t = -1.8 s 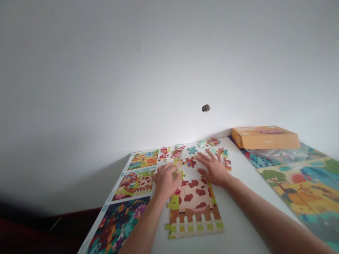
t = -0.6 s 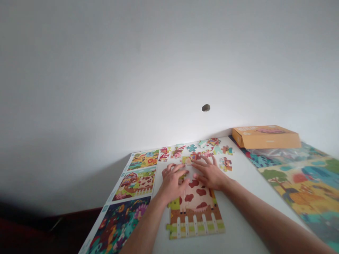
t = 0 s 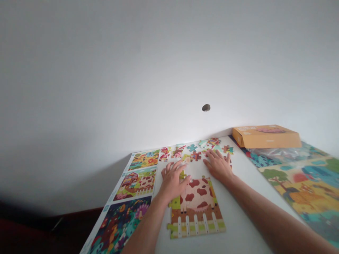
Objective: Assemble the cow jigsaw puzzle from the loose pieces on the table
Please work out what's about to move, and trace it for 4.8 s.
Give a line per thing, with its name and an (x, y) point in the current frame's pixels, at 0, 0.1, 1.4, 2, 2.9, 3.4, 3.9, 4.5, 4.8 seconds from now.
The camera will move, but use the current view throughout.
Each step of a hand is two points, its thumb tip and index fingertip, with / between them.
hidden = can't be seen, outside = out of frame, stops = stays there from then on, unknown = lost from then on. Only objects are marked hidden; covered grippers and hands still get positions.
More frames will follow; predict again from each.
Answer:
green edge puzzle piece: hidden hidden hidden hidden hidden hidden (194, 159) (201, 170) (200, 171)
left hand: (188, 177)/(187, 167) (188, 174)/(185, 165) (188, 176)/(186, 166) (188, 176)/(185, 166) (188, 177)/(185, 165) (188, 177)/(186, 166) (191, 181)/(192, 170) (197, 195)/(199, 189) (196, 195)/(199, 191)
right hand: (206, 160)/(205, 155) (205, 159)/(202, 155) (184, 153)/(183, 150) (186, 151)/(184, 147) (181, 157)/(178, 151) (182, 149)/(180, 150) (197, 149)/(191, 152) (204, 174)/(202, 164) (211, 170)/(203, 167)

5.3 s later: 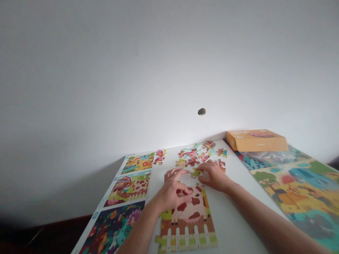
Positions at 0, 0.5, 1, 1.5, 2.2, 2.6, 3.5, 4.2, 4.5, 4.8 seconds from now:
green edge puzzle piece: (195, 174) (195, 180) stops
left hand: (191, 200)/(191, 196) (189, 201)/(188, 198) (189, 202)/(193, 190) (189, 201)/(192, 194) (189, 201)/(193, 191) (189, 201)/(192, 191) (191, 202)/(192, 177) (190, 202)/(192, 180) (184, 181)/(183, 171) (174, 177)/(179, 172)
right hand: (200, 178)/(196, 172) (201, 180)/(194, 179) (198, 181)/(194, 178) (200, 178)/(196, 177) (197, 184)/(194, 183) (197, 184)/(194, 183) (200, 179)/(195, 175) (201, 173)/(197, 166) (199, 171)/(195, 164) (205, 169)/(197, 167)

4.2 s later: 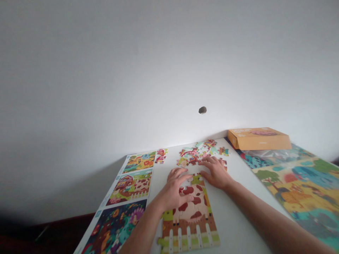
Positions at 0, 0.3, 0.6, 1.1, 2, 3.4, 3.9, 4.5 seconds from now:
light blue puzzle piece: hidden hidden hidden hidden (199, 146) (196, 148) (180, 167) (178, 164)
left hand: (192, 201)/(194, 178) (185, 180)/(184, 170) (175, 176)/(180, 171) (174, 179)/(179, 178) (182, 177)/(182, 169) (183, 178)/(182, 166) (179, 174)/(177, 161) (179, 171)/(179, 163)
right hand: (202, 172)/(198, 165) (200, 170)/(196, 163) (206, 168)/(199, 166) (199, 176)/(197, 174) (201, 169)/(197, 162) (202, 147)/(199, 148) (186, 161)/(185, 163) (186, 164)/(186, 167)

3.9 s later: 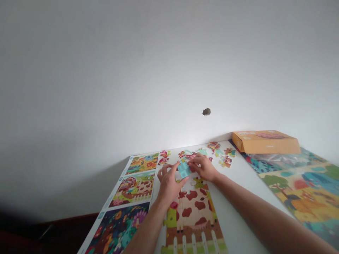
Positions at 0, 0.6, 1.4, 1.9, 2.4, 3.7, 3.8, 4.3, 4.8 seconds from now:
light blue puzzle piece: (183, 169) (182, 166) (171, 170) (173, 167) stops
mint blue puzzle piece: (202, 152) (202, 152) (202, 152) (202, 152) (200, 155) (185, 172) (185, 172) (184, 168) (184, 166)
left hand: (183, 176)/(180, 163) (182, 173)/(182, 165) (171, 173)/(174, 171) (175, 174)/(177, 170) (175, 174)/(176, 169) (174, 178)/(181, 174) (177, 178)/(183, 177) (180, 176)/(183, 173) (182, 176)/(183, 171)
right hand: (190, 163)/(188, 166) (189, 167)/(190, 170) (197, 159)/(197, 153) (201, 159)/(201, 154) (202, 157)/(201, 152) (198, 160)/(197, 154) (200, 158)/(202, 151) (196, 161)/(195, 155) (193, 162)/(191, 160)

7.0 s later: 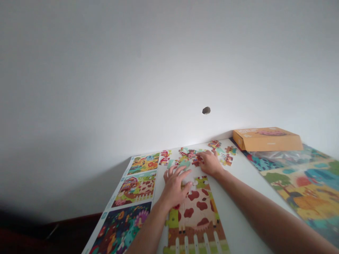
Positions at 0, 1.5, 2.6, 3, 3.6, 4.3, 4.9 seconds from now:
mint blue puzzle piece: (185, 164) (187, 170) (187, 171) (187, 170) (187, 175) (187, 173) (187, 169)
left hand: (188, 183)/(191, 171) (182, 178)/(183, 168) (177, 178)/(183, 168) (177, 178)/(183, 169) (177, 178)/(183, 169) (181, 176)/(183, 168) (184, 177)/(187, 175)
right hand: (201, 160)/(196, 157) (195, 165)/(192, 164) (193, 170)/(191, 167) (190, 174)/(190, 167) (190, 180)/(185, 171) (188, 179)/(185, 168) (191, 169)/(191, 168)

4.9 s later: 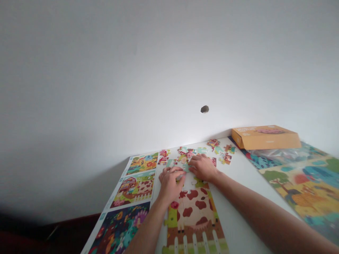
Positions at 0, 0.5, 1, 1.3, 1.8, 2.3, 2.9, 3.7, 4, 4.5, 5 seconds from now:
yellow-green puzzle piece: hidden hidden hidden hidden hidden (201, 150) (187, 168) (183, 169) (182, 169) (186, 177) (187, 181)
left hand: (182, 176)/(186, 174) (183, 177)/(186, 172) (178, 175)/(180, 171) (179, 175)/(180, 170) (179, 176)/(181, 170) (180, 176)/(181, 170) (183, 176)/(181, 159) (177, 171)/(180, 161) (177, 170)/(179, 164) (181, 173)/(182, 171) (182, 177)/(184, 176)
right hand: (190, 169)/(189, 167) (192, 162)/(190, 157) (193, 160)/(193, 156) (191, 166)/(188, 161) (200, 157)/(201, 154) (193, 160)/(196, 158) (190, 159)/(192, 164) (189, 168)/(191, 171) (190, 168)/(191, 168) (192, 183)/(189, 173) (193, 189)/(190, 182)

